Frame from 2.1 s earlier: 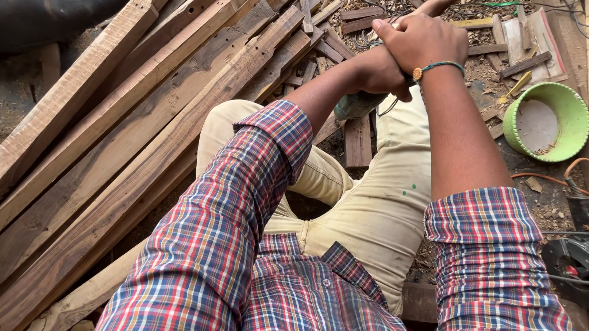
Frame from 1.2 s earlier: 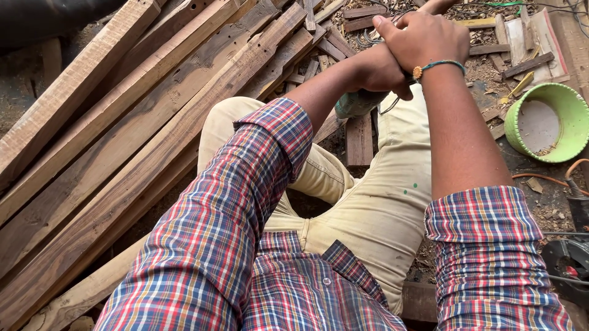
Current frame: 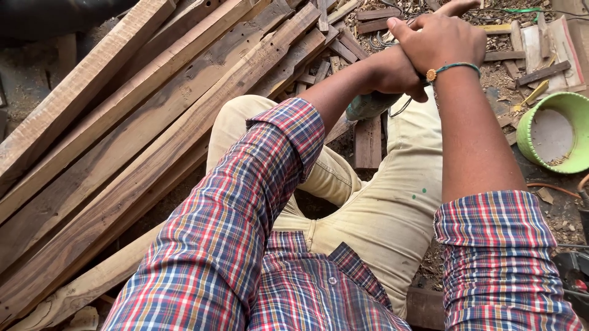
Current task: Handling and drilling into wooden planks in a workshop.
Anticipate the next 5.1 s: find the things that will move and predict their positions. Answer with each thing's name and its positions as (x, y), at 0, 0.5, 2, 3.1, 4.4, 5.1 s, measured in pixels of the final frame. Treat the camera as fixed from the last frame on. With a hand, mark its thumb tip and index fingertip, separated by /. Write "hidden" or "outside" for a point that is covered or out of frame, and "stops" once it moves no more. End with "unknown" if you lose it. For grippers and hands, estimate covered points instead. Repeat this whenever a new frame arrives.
right hand: (393, 23)/(416, 29) (392, 23)/(413, 28) (387, 27)/(411, 28) (385, 30)/(408, 35) stops

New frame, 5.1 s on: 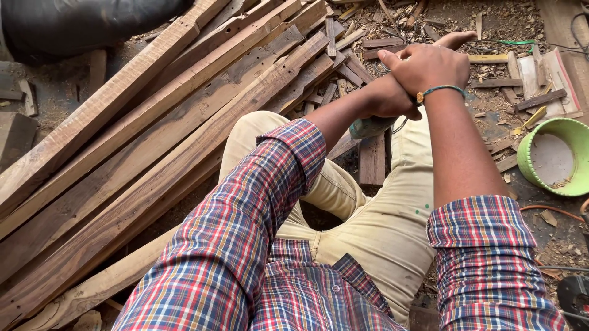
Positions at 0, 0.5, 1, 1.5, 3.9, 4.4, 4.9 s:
right hand: (381, 55)/(403, 57) (382, 54)/(407, 54) (381, 54)/(405, 49) (380, 52)/(405, 49) (385, 50)/(410, 45) unknown

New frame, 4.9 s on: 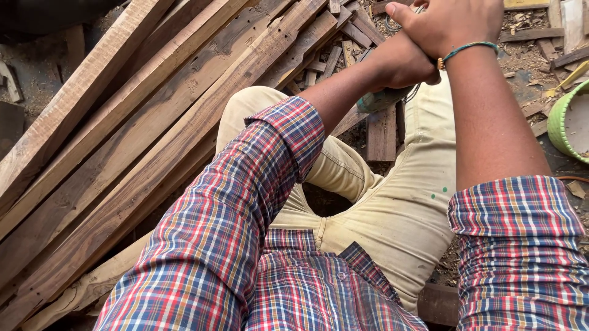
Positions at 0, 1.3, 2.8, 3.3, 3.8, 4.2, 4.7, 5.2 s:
green and black power drill: (386, 97) (403, 92) (402, 76) (406, 95) (404, 94) (406, 88) stops
left hand: (434, 83)/(437, 65) (398, 117)/(390, 83) (400, 97)/(385, 78) (396, 114)/(391, 87) (395, 113)/(390, 85) (399, 110)/(391, 84) (401, 106)/(390, 83) (402, 106)/(387, 83)
right hand: (392, 11)/(424, 5) (408, 117)/(425, 95) (392, 82)/outside (403, 114)/(428, 105) (419, 115)/(426, 99) (425, 104)/(432, 91) (428, 100)/(434, 86) (425, 100)/(429, 85)

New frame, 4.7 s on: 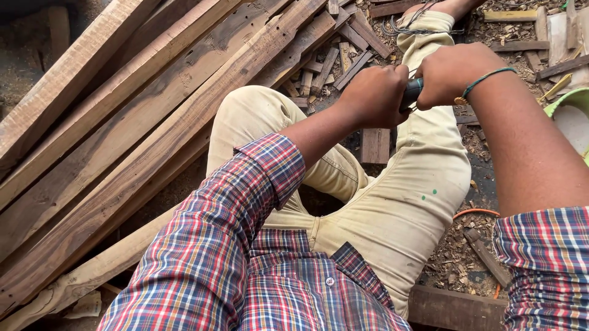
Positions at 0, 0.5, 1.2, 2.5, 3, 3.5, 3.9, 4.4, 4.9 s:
green and black power drill: (410, 92) (406, 92) (407, 91) (427, 77) (423, 93) (414, 89) (416, 85) (418, 85) (410, 82)
left hand: (404, 110)/(394, 86) (405, 110)/(391, 85) (396, 111)/(390, 87) (411, 104)/(405, 76) (409, 111)/(403, 85) stops
right hand: (431, 106)/(437, 92) (428, 105)/(432, 90) (424, 109)/(427, 93) outside (512, 107)/(536, 104) (429, 105)/(436, 76) (428, 104)/(433, 91) (427, 104)/(434, 89) (416, 102)/(422, 89)

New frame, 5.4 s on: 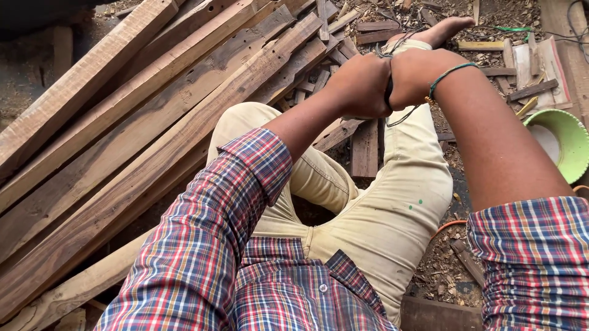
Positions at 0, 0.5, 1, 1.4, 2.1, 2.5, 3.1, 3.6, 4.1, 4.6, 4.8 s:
green and black power drill: (389, 89) (387, 88) (389, 86) (392, 84) (393, 85) (389, 83) (386, 74) (388, 70) (388, 87) (380, 90) (377, 91)
left hand: (388, 105)/(382, 89) (389, 104)/(382, 86) (391, 104)/(380, 85) (391, 108)/(379, 81) (392, 104)/(382, 82) (394, 100)/(381, 80) (384, 97)/(379, 73) (386, 97)/(377, 75) (427, 100)/(415, 88) (423, 95)/(415, 82) (420, 96)/(406, 84)
right hand: (408, 104)/(417, 99) (410, 101)/(417, 96) (406, 104)/(413, 90) (402, 107)/(410, 89) (405, 104)/(413, 89) (406, 99)/(413, 89) (398, 80)/(408, 25) (414, 26)/(440, 22) (427, 37)/(437, 30) (400, 31)/(419, 26) (401, 34)/(417, 29)

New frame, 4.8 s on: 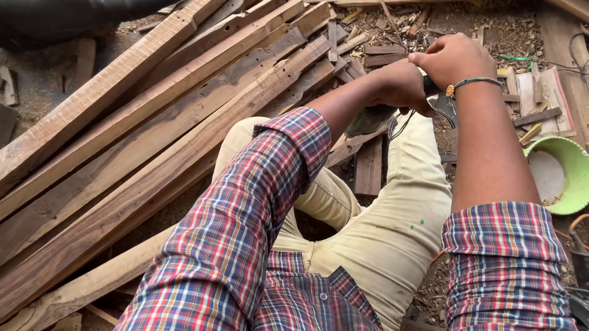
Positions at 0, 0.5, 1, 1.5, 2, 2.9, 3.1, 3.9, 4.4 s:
left hand: (429, 116)/(415, 105) (426, 116)/(412, 105) (426, 115)/(430, 83) (424, 113)/(426, 72) (423, 113)/(422, 75) (419, 113)/(409, 99) (421, 112)/(411, 100) (415, 107)/(410, 100) (418, 107)/(413, 103)
right hand: (412, 58)/(427, 54) (414, 59)/(428, 53) (416, 61)/(429, 53) (418, 59)/(431, 55) (417, 60)/(432, 55) (422, 59)/(433, 54) (419, 59)/(432, 53) (419, 59)/(434, 54) (425, 59)/(435, 53)

